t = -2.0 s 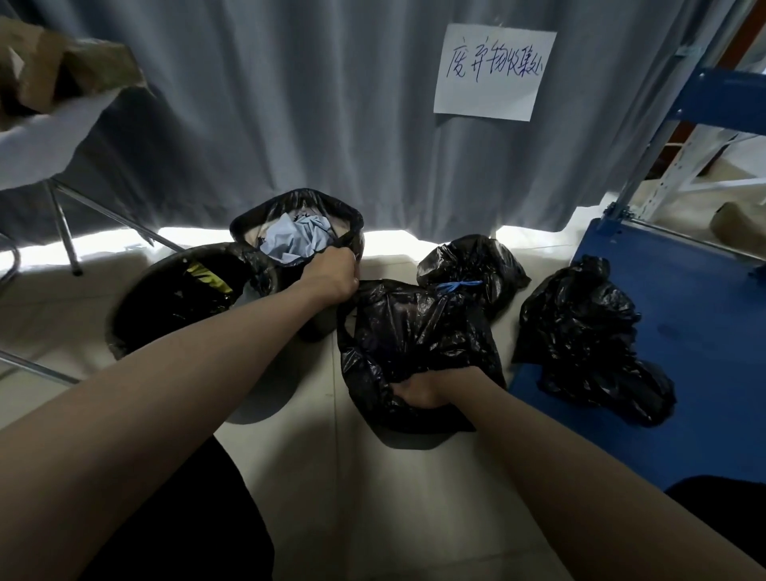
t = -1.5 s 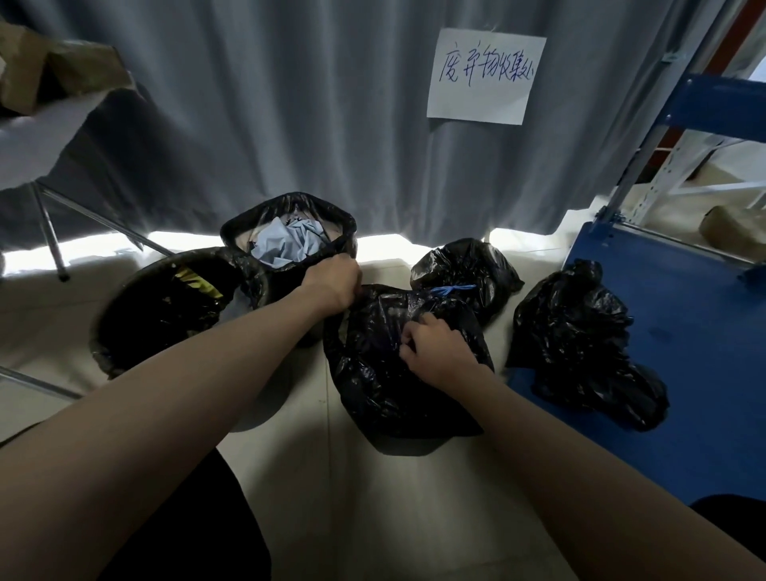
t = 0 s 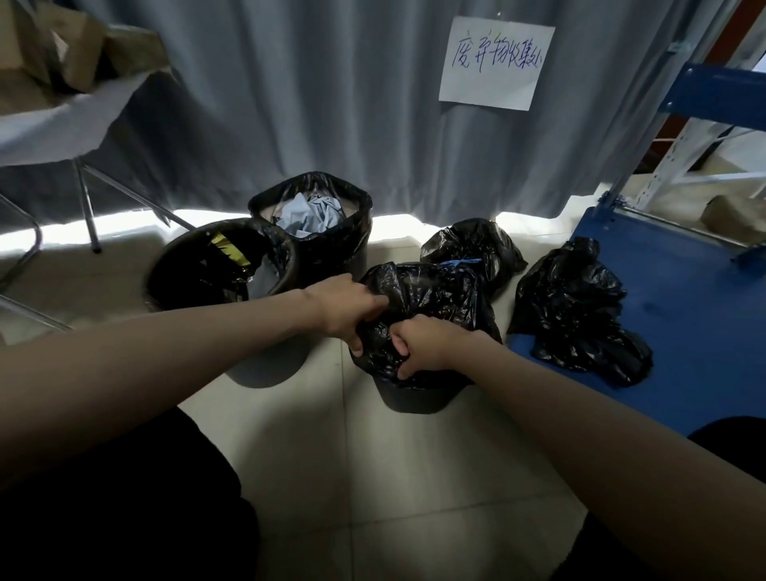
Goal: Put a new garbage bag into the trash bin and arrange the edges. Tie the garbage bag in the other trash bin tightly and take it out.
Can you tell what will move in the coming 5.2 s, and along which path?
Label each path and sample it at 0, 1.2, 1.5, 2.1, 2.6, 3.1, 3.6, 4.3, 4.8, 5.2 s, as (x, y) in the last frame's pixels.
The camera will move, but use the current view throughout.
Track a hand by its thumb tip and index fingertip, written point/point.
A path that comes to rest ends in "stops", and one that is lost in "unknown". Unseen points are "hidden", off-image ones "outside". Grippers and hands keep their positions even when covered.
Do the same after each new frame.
small square trash bin: (419, 357) (419, 357) (419, 357) (419, 357) (419, 357) (419, 357) (419, 357) (421, 352) (389, 349) (368, 350)
empty black garbage bag: (421, 321) (419, 329) (427, 328) (429, 319) (424, 321) (428, 320) (428, 318) (428, 323) (389, 324) (367, 326)
left hand: (362, 354)/(371, 315) (419, 348)/(427, 312) (401, 282)/(409, 273) (481, 389)/(455, 374) (469, 386)/(444, 356) (446, 383)/(447, 371) (448, 381)/(445, 369) (380, 309)/(379, 279) (337, 281)/(333, 259) (274, 296)/(272, 274)
right hand: (400, 375)/(405, 351) (426, 346)/(426, 323) (459, 354)/(458, 325) (496, 322)/(493, 318) (485, 356)/(489, 360) (501, 360)/(503, 356) (515, 316)/(520, 316) (467, 327)/(490, 306) (438, 322)/(456, 297) (415, 317)/(430, 296)

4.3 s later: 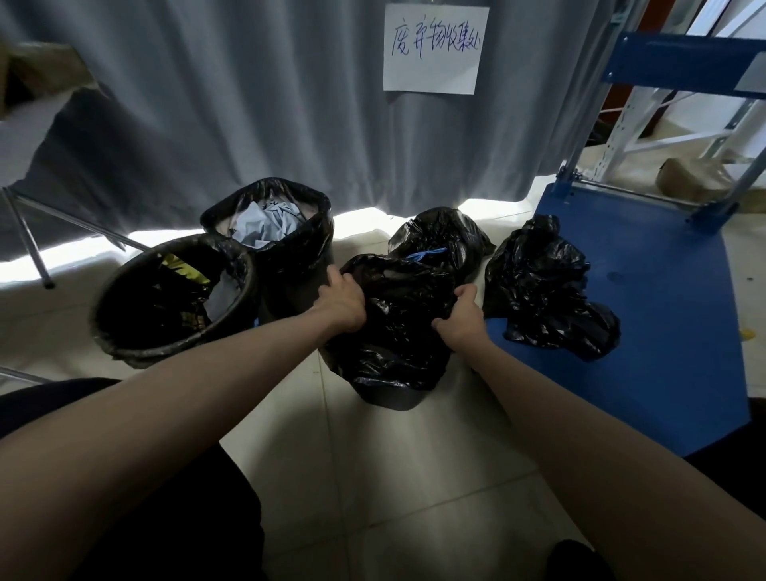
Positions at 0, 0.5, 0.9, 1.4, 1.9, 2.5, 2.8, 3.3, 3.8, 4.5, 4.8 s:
small square trash bin: (395, 350) (359, 353) (336, 357) (320, 342) (286, 321) (265, 305) stops
empty black garbage bag: (395, 321) (355, 327) (333, 332) (318, 314) (284, 293) (264, 286) stops
round gray trash bin: (186, 316) (186, 316) (186, 328) (174, 354) (152, 382) (241, 411) (241, 411) (324, 396) (407, 376) stops
filled black garbage bag with blue drawstring: (175, 298) (175, 298) (169, 301) (154, 324) (128, 358) (236, 391) (235, 392) (320, 380) (408, 359) stops
left hand: (346, 312)/(343, 281) (296, 289)/(290, 267) (231, 314)/(227, 291) (224, 330)/(223, 320) (215, 361)/(207, 346) (269, 317)/(267, 310) (247, 325)/(256, 314) (298, 294)/(311, 282) (366, 271)/(370, 268) (398, 302)/(405, 288) (396, 309)/(407, 278)
right hand: (436, 319)/(456, 295) (406, 318)/(422, 291) (382, 316)/(395, 293) (374, 308)/(377, 293) (326, 303)/(333, 296) (291, 317)/(297, 329) (291, 355)/(300, 336) (362, 324)/(361, 316) (455, 288)/(444, 283) (451, 310)/(432, 292) (452, 312)/(437, 285)

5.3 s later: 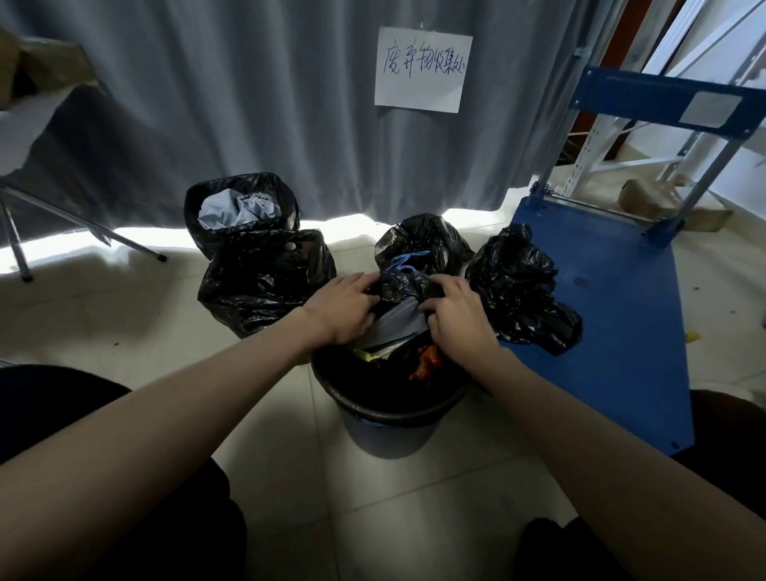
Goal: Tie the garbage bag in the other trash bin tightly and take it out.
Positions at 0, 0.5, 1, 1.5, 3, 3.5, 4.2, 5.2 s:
left hand: (374, 312)/(381, 291) (361, 301)/(357, 293) (395, 284)/(402, 269) (408, 267)/(412, 274) (430, 330)/(418, 333) (402, 383)/(396, 369) (311, 347)/(306, 344) (329, 297)/(312, 269)
right hand: (433, 308)/(422, 303) (446, 307)/(435, 298) (449, 300)/(450, 293) (458, 308)/(469, 304) (425, 332)/(421, 325) (449, 331)/(456, 330) (383, 355)/(380, 369) (369, 402)/(374, 402)

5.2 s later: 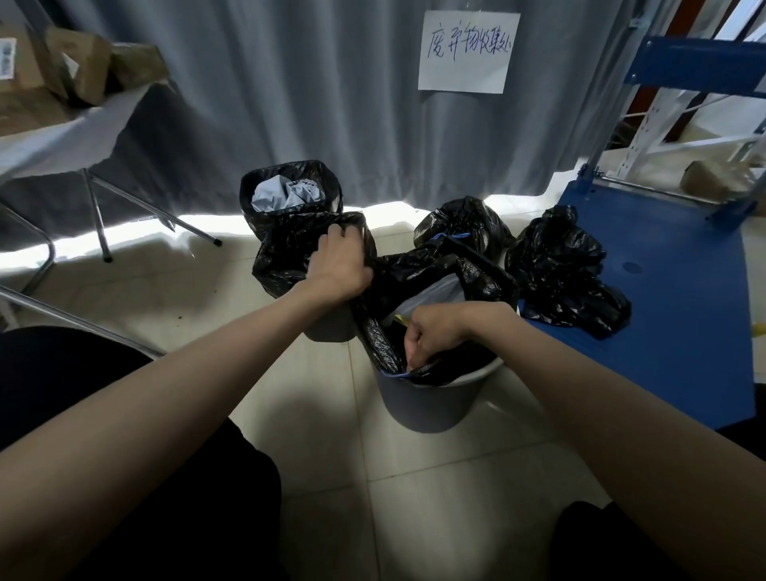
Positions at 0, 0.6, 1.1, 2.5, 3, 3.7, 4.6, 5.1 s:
left hand: (372, 269)/(356, 243) (344, 272)/(336, 246) (390, 257)/(363, 261) (410, 237)/(400, 220) (435, 241)/(438, 237) (429, 239)/(420, 238) (448, 232)/(442, 227) (425, 168)/(424, 168)
right hand: (408, 367)/(413, 367) (412, 363)/(415, 365) (428, 298)/(430, 297) (494, 268)/(485, 270) (455, 258)/(466, 235) (442, 237)/(448, 236) (448, 242)/(452, 237) (463, 270)/(472, 272)

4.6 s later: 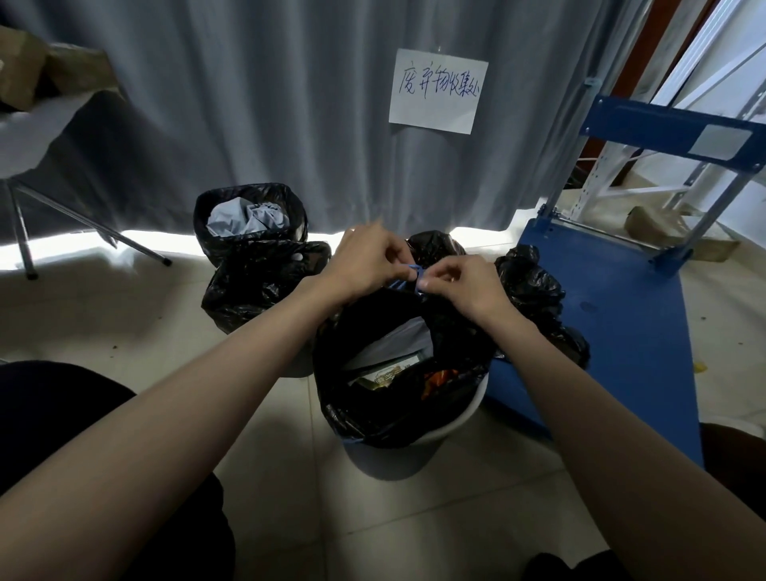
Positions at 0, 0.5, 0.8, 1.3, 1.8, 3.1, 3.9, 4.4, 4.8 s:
filled black garbage bag with blue drawstring: (401, 363) (401, 362) (402, 360) (402, 365) (407, 367) (396, 380) (400, 375) (406, 373) (408, 373)
left hand: (418, 277)/(412, 271) (395, 210)/(394, 211) (426, 210)/(422, 212) (406, 283)/(405, 280) (414, 301)/(407, 295) (384, 376)/(375, 370) (403, 296)/(400, 295) (422, 248)/(412, 251) (400, 350)/(402, 333)
right hand: (417, 286)/(421, 281) (432, 313)/(440, 316) (403, 292)/(414, 274) (434, 241)/(417, 274) (446, 240)/(441, 278) (403, 377)/(411, 376) (404, 363)/(420, 361) (400, 313)/(402, 303) (430, 298)/(422, 302)

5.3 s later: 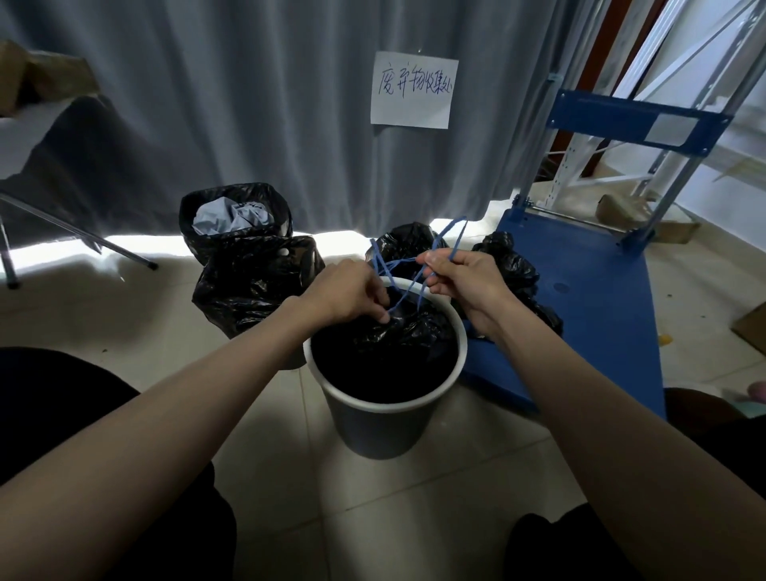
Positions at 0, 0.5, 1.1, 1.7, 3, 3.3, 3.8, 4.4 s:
filled black garbage bag with blue drawstring: (393, 345) (391, 341) (386, 348) (392, 343) (393, 327) stops
left hand: (391, 319)/(389, 303) (402, 275)/(397, 273) (396, 229)/(389, 231) (400, 262)/(381, 291) (394, 253)/(388, 252) (387, 246)/(385, 246) (383, 263)/(379, 262) (375, 238)/(347, 233)
right hand: (427, 259)/(418, 261) (407, 271)/(402, 262) (368, 315)/(361, 311) (401, 289)/(389, 299) (400, 266)/(383, 267) (375, 267)/(379, 291) (391, 261)/(378, 277) (408, 268)/(401, 266)

